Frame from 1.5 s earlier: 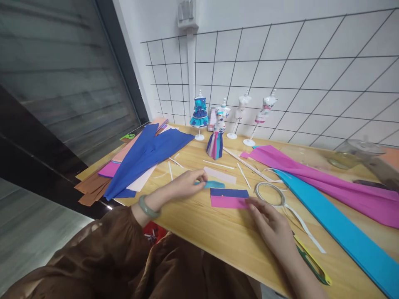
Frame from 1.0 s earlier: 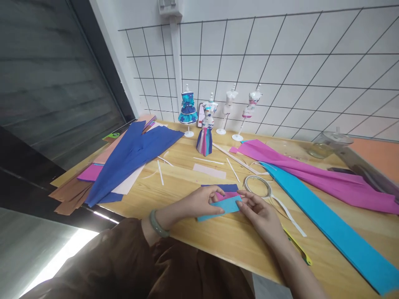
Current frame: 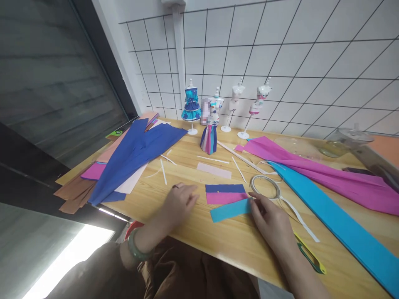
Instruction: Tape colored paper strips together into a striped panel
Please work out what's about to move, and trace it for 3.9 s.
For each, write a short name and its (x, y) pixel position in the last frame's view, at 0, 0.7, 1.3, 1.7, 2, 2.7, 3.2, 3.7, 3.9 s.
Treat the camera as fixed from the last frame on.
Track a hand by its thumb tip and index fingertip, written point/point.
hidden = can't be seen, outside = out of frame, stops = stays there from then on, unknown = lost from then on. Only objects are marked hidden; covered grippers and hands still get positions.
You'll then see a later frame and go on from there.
left hand: (196, 195)/(198, 188) (211, 216)/(208, 219) (205, 207)/(206, 204) (205, 207)/(206, 211) (206, 208)/(210, 209) (211, 212)/(214, 213) stops
right hand: (252, 203)/(249, 195) (249, 204)/(246, 196) (284, 204)/(285, 203) (285, 205)/(284, 207) (279, 214)/(275, 214) (266, 219)/(261, 217) (298, 206)/(296, 204) (274, 171)/(271, 170) (249, 170)/(251, 174)

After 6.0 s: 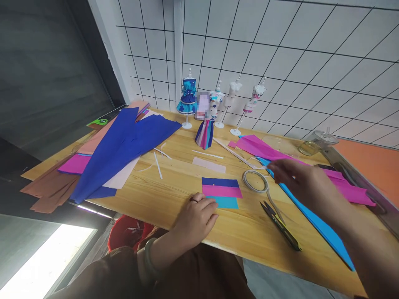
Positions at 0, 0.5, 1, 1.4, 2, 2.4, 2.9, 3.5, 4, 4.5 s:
short turquoise paper strip: (221, 203) (209, 208) stops
cut piece of white double-sided tape: (262, 164) (270, 214) (247, 212) (247, 222) (231, 228) (230, 234) (222, 234) (222, 223) (224, 225) (223, 217)
left hand: (217, 215)/(220, 210) (198, 215)/(203, 214) (206, 203)/(209, 216) (208, 207)/(209, 225) (211, 220)/(204, 231) (209, 222)/(201, 233) (205, 219)/(196, 232) (198, 221)/(195, 228) (198, 224)/(195, 232) (201, 213)/(196, 223)
right hand: (273, 169)/(271, 172) (278, 221)/(278, 232) (259, 221)/(254, 219) (261, 235)/(256, 225) (263, 238)/(257, 233) (263, 242)/(260, 233) (263, 254)/(260, 232) (250, 223)/(239, 226) (251, 216)/(242, 226) (247, 213)/(246, 221)

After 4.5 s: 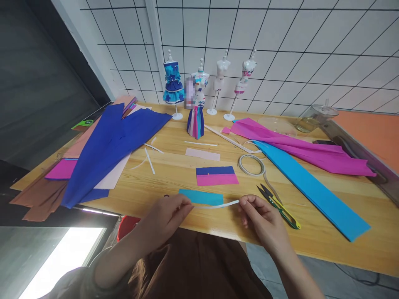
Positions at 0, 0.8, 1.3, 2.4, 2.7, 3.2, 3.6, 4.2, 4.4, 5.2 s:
cut piece of white double-sided tape: (216, 206) (220, 179) (222, 186) (220, 181) stops
left hand: (191, 205)/(188, 216) (202, 180)/(200, 186) (201, 187)/(198, 192) stops
right hand: (241, 199)/(240, 207) (244, 177)/(242, 183) (249, 178)/(238, 185) (240, 179)/(240, 182) stops

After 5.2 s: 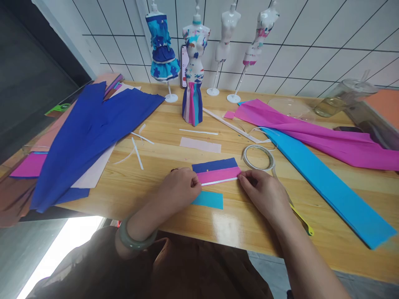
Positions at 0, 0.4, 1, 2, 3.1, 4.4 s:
left hand: (195, 183)/(193, 191) (195, 183)/(193, 190) (196, 185)/(194, 191) (194, 184)/(190, 190) (191, 178)/(193, 178) (200, 187)/(195, 182)
right hand: (242, 177)/(240, 178) (242, 178)/(240, 179) (242, 178)/(241, 179) (240, 185)/(237, 179) (211, 203)/(194, 187) (239, 195)/(233, 177)

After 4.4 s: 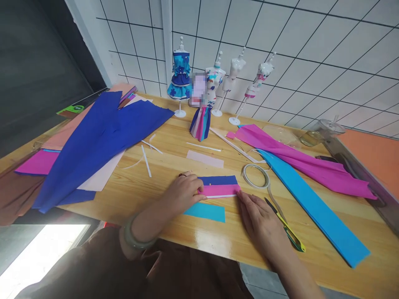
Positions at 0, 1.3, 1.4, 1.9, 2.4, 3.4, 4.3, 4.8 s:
left hand: (205, 199)/(200, 193) (200, 184)/(198, 180) (200, 183)/(198, 183) (204, 178)/(200, 171) (208, 193)/(208, 174) (213, 202)/(216, 180) (209, 208)/(225, 190) (210, 208)/(224, 191)
right hand: (240, 209)/(236, 191) (244, 207)/(241, 194) (244, 208)/(241, 194) (244, 208)/(241, 195) (240, 207)/(237, 196) (220, 208)/(215, 200) (215, 210)/(212, 211) (215, 212)/(212, 210)

